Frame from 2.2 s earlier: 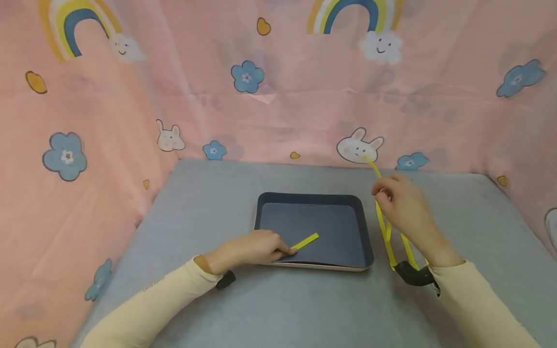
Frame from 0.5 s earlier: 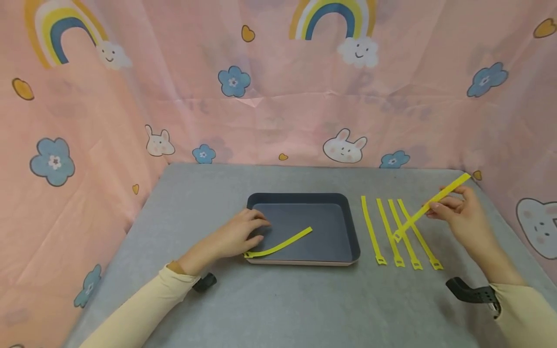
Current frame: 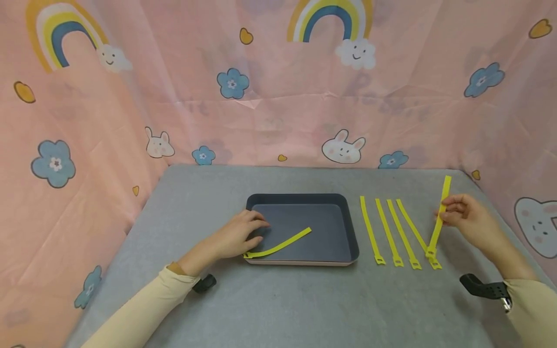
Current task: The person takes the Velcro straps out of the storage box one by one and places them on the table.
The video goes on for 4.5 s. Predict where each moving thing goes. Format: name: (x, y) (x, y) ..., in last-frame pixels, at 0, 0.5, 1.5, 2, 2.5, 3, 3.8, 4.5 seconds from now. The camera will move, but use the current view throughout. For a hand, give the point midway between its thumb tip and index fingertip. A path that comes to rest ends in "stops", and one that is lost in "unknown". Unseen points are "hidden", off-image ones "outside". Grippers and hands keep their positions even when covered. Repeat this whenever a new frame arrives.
yellow Velcro strap: (440, 216) (441, 230) (439, 232) stops
left hand: (275, 232) (275, 233) (264, 223) stops
right hand: (445, 208) (439, 219) (384, 210) (286, 243) (280, 253) (278, 248) (277, 250) (281, 252)

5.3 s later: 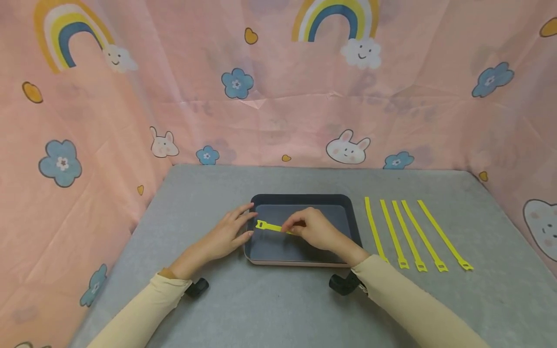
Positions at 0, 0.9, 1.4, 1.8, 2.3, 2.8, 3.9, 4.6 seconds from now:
yellow Velcro strap: (291, 232) (301, 237) (321, 233) (349, 228) (399, 227) (439, 230) (475, 215) (464, 228)
right hand: (294, 230) (302, 239) (321, 236) (351, 230) (400, 227) (440, 231) (474, 215) (471, 228)

